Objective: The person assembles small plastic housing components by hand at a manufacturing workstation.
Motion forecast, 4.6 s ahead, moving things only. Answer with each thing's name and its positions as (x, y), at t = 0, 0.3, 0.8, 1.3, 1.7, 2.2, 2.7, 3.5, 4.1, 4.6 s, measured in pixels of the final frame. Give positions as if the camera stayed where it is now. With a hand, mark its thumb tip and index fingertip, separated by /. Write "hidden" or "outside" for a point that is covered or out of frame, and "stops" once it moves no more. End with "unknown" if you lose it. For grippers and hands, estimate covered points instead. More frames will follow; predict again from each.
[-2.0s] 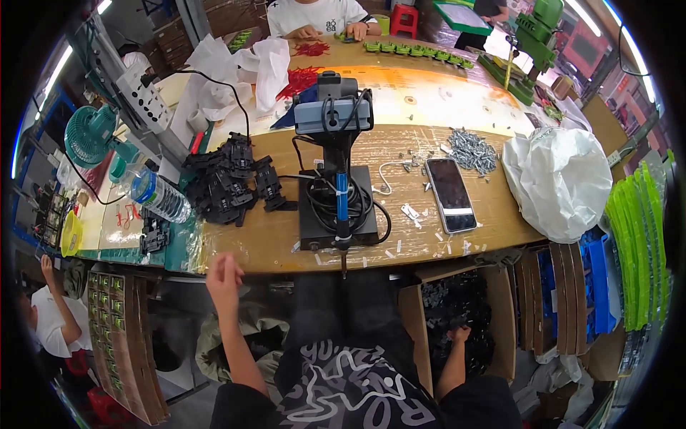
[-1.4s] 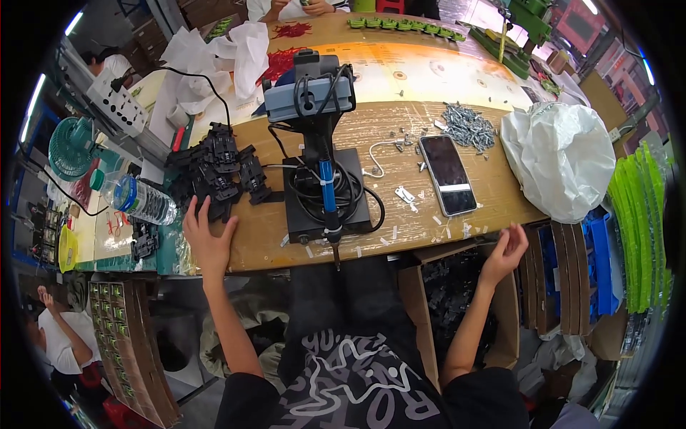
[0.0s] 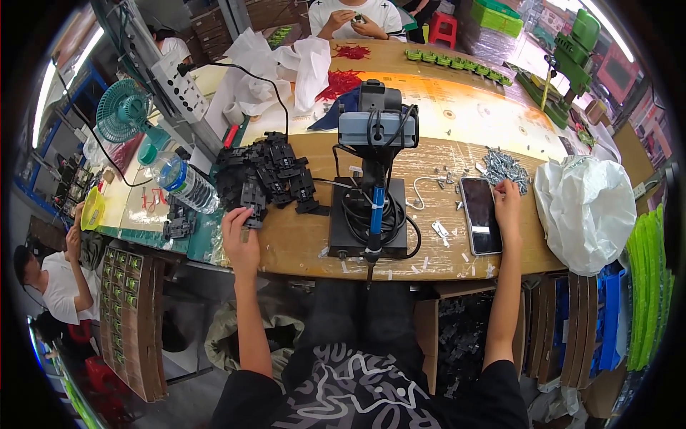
black plastic housing: (253, 202) (217, 228) (276, 284) (341, 331) (353, 346) (358, 348) (358, 349) (322, 349) (340, 331) (348, 334)
small silver metal pin: hidden hidden (500, 241) (397, 298) (377, 314) (378, 319) (390, 330) hidden hidden hidden
left hand: (253, 226)/(249, 212) (223, 221)/(218, 217) (259, 268)/(260, 258) (338, 308)/(385, 308) (370, 327)/(375, 354) (382, 333)/(380, 346) (374, 326)/(390, 331) (334, 328)/(341, 326) (345, 315)/(345, 311) (346, 309)/(345, 306)
right hand: (497, 190)/(500, 190) (497, 186)/(500, 188) (512, 236)/(511, 231) (398, 302)/(402, 293) (381, 316)/(383, 306) (384, 317)/(382, 307) (396, 331)/(393, 323) outside (409, 349)/(395, 329) (368, 343)/(363, 330)

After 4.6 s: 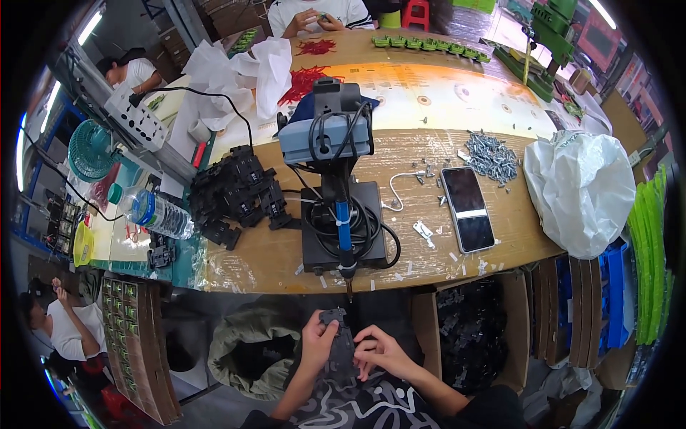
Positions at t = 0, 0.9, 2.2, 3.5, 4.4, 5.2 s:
black plastic housing: (340, 346) (340, 343) (348, 334) (352, 333) (352, 330) (352, 327)
left hand: (335, 321)/(334, 318) (338, 319)/(338, 315) (344, 309)/(344, 305) (350, 309)/(350, 307) (350, 304)/(350, 300) (350, 302)/(352, 297)
right hand: (359, 355)/(355, 341) (357, 350)/(352, 340) (359, 343)/(357, 332) (364, 345)/(362, 332) (363, 340)/(362, 328) (365, 336)/(362, 325)

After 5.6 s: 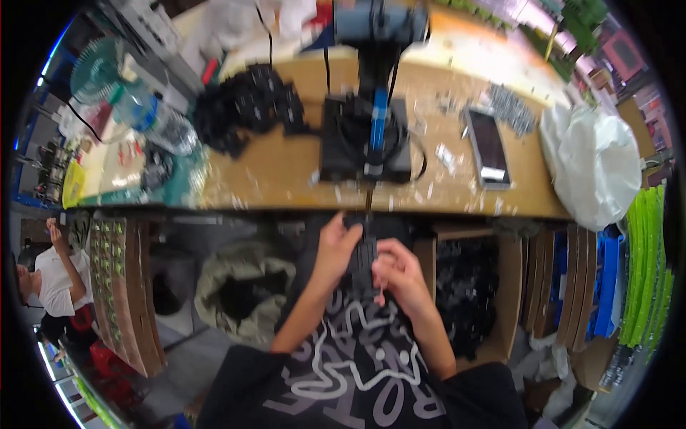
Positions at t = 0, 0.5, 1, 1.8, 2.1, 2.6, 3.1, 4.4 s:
black plastic housing: (362, 255) (365, 252) (365, 259) (372, 258) (448, 266) hidden hidden hidden
black plastic housing: (223, 139) (223, 139) (223, 139) (223, 139) (223, 139) (206, 144) (227, 171) (239, 176)
left hand: (361, 225)/(363, 216) (362, 224)/(364, 212) (363, 231)/(362, 224) (328, 230)/(323, 218) (238, 153)/(219, 137) (223, 153)/(214, 142) (191, 150)/(201, 149) (214, 142)/(218, 150)
right hand: (376, 265)/(373, 252) (378, 263)/(372, 248) (378, 269)/(375, 252) (380, 274)/(381, 256) (452, 263)/(457, 257) (470, 288)/(464, 289) (546, 225)/(551, 219) (501, 111)/(501, 110)

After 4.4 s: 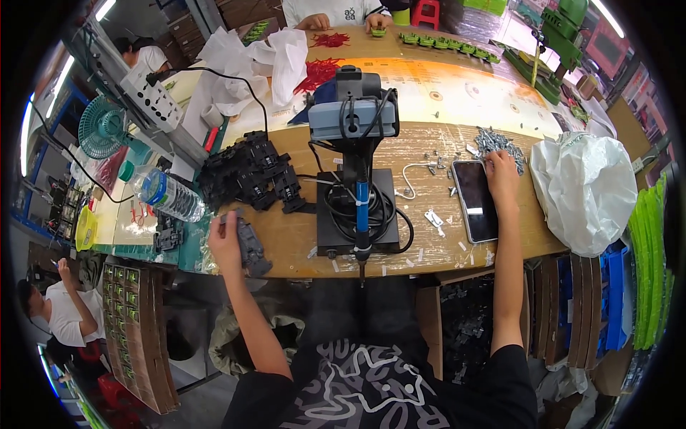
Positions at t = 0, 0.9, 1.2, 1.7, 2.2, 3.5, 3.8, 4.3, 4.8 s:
black plastic housing: (249, 246) (264, 289) (303, 311) (362, 336) (360, 333) (316, 299) (311, 306) (310, 308) (308, 315)
small silver metal pin: hidden hidden hidden (447, 246) (400, 299) hidden hidden hidden hidden
small silver metal pin: hidden hidden hidden (447, 246) (400, 299) (382, 291) (382, 298) (377, 299) (375, 303)
left hand: (223, 215)/(228, 221) (252, 267)/(249, 255) (288, 281)/(292, 268) (372, 305)/(405, 291) (369, 293)/(416, 309) (279, 291)/(287, 260) (280, 302)/(288, 289) (269, 302)/(278, 301) (273, 318)/(281, 314)
right hand: (490, 162)/(491, 160) (515, 170)/(512, 163) (510, 169)/(509, 163) (450, 249)/(449, 239) (409, 301)/(411, 293) (383, 298)/(392, 292) (383, 304)/(392, 296) (376, 305)/(385, 299) (377, 310)/(391, 295)

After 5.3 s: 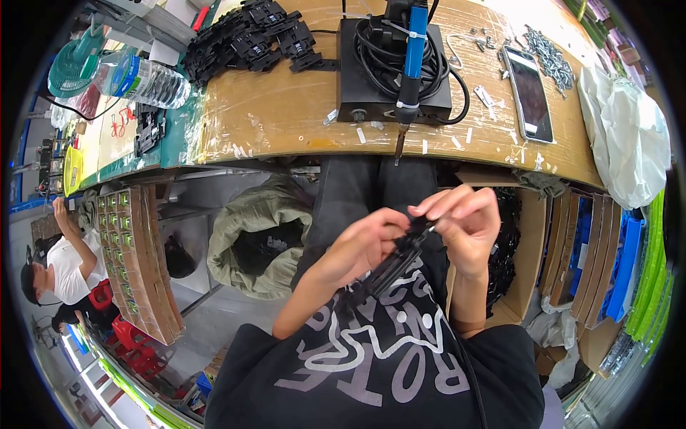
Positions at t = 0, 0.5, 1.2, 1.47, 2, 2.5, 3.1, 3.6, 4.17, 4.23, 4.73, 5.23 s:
black plastic housing: (392, 263) (385, 230) (389, 214) (389, 213) (389, 209) stops
left hand: (359, 226)/(407, 221) (382, 197)/(386, 188) (388, 183)/(387, 175) (387, 182)/(386, 174) (386, 177)/(387, 168) (386, 177)/(386, 169) (386, 176)/(386, 166) (385, 170)/(387, 159) (385, 179)/(387, 172) stops
right hand: (440, 221)/(458, 211) (409, 201)/(419, 180) (400, 221)/(401, 202) (400, 220)/(401, 200) (399, 214)/(400, 196) (399, 213)/(400, 196) (400, 210)/(399, 197) (400, 203)/(399, 191) (399, 212)/(398, 200) stops

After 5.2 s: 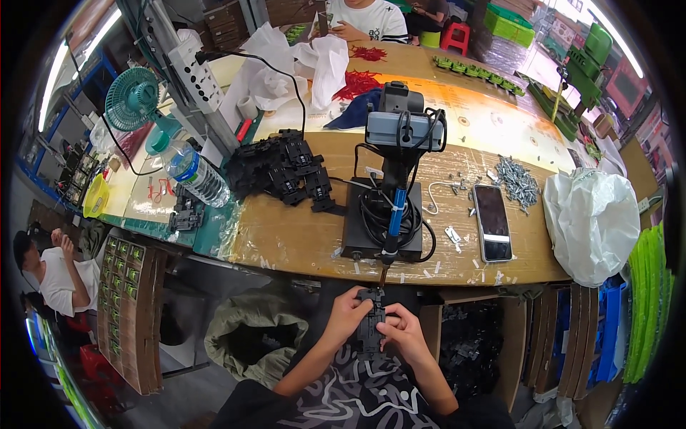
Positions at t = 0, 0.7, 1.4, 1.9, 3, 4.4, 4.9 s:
left hand: (371, 300)/(373, 295) (369, 301)/(374, 296) (366, 305)/(368, 300) (365, 305)/(368, 302) (368, 305)/(367, 300) (377, 299)/(375, 295) (283, 241)/(284, 236)
right hand: (380, 325)/(381, 315) (378, 325)/(378, 316) (374, 325)/(374, 318) (374, 325)/(374, 318) (376, 329)/(376, 319) (384, 324)/(385, 314) (467, 321)/(470, 322)

